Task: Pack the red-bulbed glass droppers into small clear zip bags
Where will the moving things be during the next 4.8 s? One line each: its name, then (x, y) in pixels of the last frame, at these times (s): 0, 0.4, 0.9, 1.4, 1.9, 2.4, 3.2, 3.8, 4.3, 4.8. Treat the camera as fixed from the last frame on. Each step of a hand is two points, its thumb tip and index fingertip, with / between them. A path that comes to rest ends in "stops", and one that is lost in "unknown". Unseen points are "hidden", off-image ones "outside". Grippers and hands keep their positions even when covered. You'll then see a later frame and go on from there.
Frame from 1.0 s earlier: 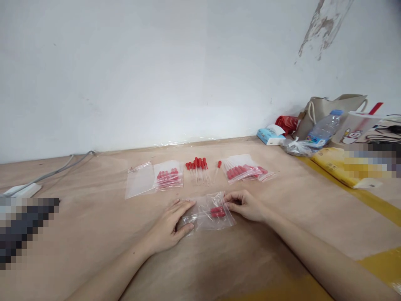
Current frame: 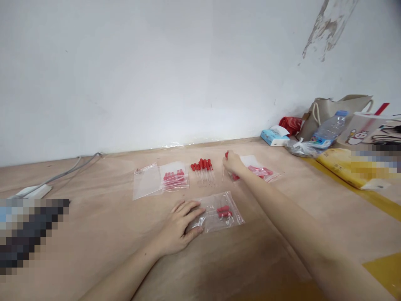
red-bulbed glass dropper: (225, 165) (248, 186) (229, 201) (215, 204) (215, 204) (215, 204) (215, 204) (215, 204) hidden hidden
red-bulbed glass dropper: hidden hidden hidden hidden (210, 169) (216, 168) (245, 185) (223, 202) (214, 205) hidden
red-bulbed glass dropper: hidden hidden hidden hidden hidden hidden (214, 174) (214, 174) (214, 174) (228, 183)
right hand: (222, 158)/(222, 153) (250, 177)/(255, 172) (235, 200)/(237, 196) (234, 189)/(230, 190) (209, 168)/(211, 168) (209, 165)/(211, 166) (243, 183)/(251, 174) (231, 202)/(228, 198) (221, 176)/(221, 173) unknown

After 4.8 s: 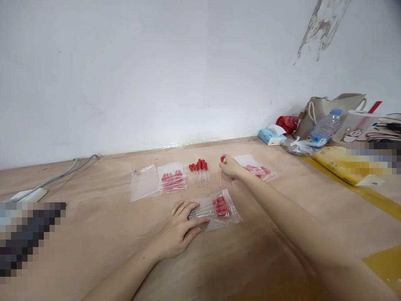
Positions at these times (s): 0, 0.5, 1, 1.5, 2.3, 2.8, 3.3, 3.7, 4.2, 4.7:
clear zip bag: (214, 211) (214, 209) (214, 210) (215, 211) (217, 212) (234, 171) (229, 171) stops
clear zip bag: (145, 183) (145, 183) (145, 183) (145, 183) (145, 183) (144, 182) (145, 180) (176, 177) (214, 207) (214, 208)
red-bulbed glass dropper: (226, 183) (245, 194) (232, 207) (223, 213) (218, 219) hidden hidden hidden hidden hidden
left hand: (198, 227)/(209, 220) (199, 226)/(210, 218) (199, 226)/(210, 215) (200, 225)/(205, 206) (200, 227)/(206, 206) (150, 184)/(146, 176) (143, 188)/(145, 186) (168, 190)/(174, 176) (202, 228)/(210, 211) unknown

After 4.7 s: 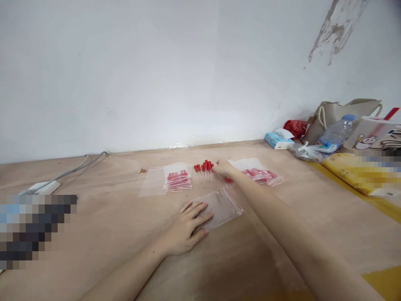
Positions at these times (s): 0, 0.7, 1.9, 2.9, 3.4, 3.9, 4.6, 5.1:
red-bulbed glass dropper: (213, 171) (251, 186) (233, 207) (221, 216) (223, 218) stops
red-bulbed glass dropper: hidden hidden hidden hidden (212, 173) (236, 168) (235, 205) (222, 214)
right hand: (214, 170)/(214, 170) (248, 183)/(257, 173) (244, 208)/(247, 201) (239, 209)/(233, 212) (213, 174)/(212, 168) (234, 167)/(236, 157) (242, 204)/(245, 200) (241, 195)/(238, 195)

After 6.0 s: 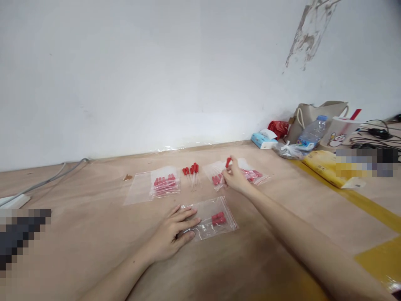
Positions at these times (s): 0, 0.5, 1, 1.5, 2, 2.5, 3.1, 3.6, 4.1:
red-bulbed glass dropper: (226, 171) (235, 194) (221, 204) (209, 214) (208, 213) (208, 213) (208, 213) hidden hidden
red-bulbed glass dropper: hidden hidden hidden hidden (196, 174) (211, 179) (236, 189) (223, 203) (207, 212)
left hand: (192, 233)/(202, 220) (194, 233)/(202, 219) (193, 232)/(199, 210) (193, 232)/(202, 217) (193, 234)/(202, 221) (193, 233)/(203, 222) (193, 233)/(200, 213) (194, 233)/(200, 212) (194, 233)/(202, 218)
right hand: (222, 172)/(226, 159) (233, 190)/(242, 182) (230, 201)/(231, 199) (227, 204)/(221, 205) (191, 173)/(198, 166) unknown

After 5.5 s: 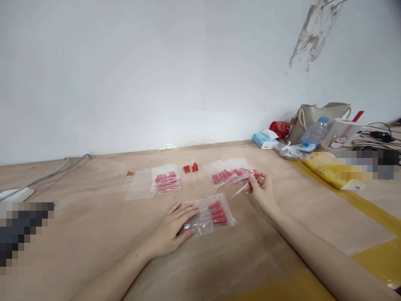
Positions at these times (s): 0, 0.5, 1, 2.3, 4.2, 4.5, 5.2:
clear zip bag: (209, 214) (210, 215) hidden (223, 191) (216, 173) stops
clear zip bag: (139, 185) (139, 185) (139, 185) (139, 185) (208, 219) stops
red-bulbed glass dropper: (246, 186) (239, 190) (220, 202) hidden hidden hidden hidden
red-bulbed glass dropper: hidden hidden hidden hidden (196, 173) (204, 166) (235, 192)
right hand: (249, 173)/(255, 173) (240, 183)/(247, 182) (226, 199)/(228, 197) (239, 179)/(243, 183) (198, 174)/(197, 170) (201, 167)/(201, 161) (232, 190)/(242, 176)

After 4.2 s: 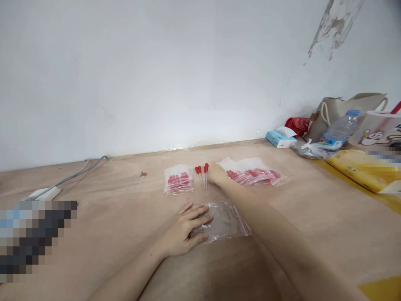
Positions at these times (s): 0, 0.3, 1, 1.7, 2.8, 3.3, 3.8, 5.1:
red-bulbed glass dropper: (207, 173) (216, 166) (251, 193) (233, 209) (220, 221) stops
red-bulbed glass dropper: hidden (210, 171) (210, 171) (210, 171) (210, 171) (210, 171) (216, 170) (253, 194)
left hand: (207, 236)/(214, 218) (208, 237)/(214, 217) (206, 236)/(212, 215) (208, 234)/(213, 212) (205, 229)/(214, 214) (203, 226)/(211, 217) stops
right hand: (209, 174)/(209, 170) (212, 166)/(212, 160) (248, 191)/(258, 176) (244, 213)/(246, 207) (235, 220)/(231, 221) (221, 175)/(222, 172) (210, 165)/(211, 160) (253, 189)/(260, 185)

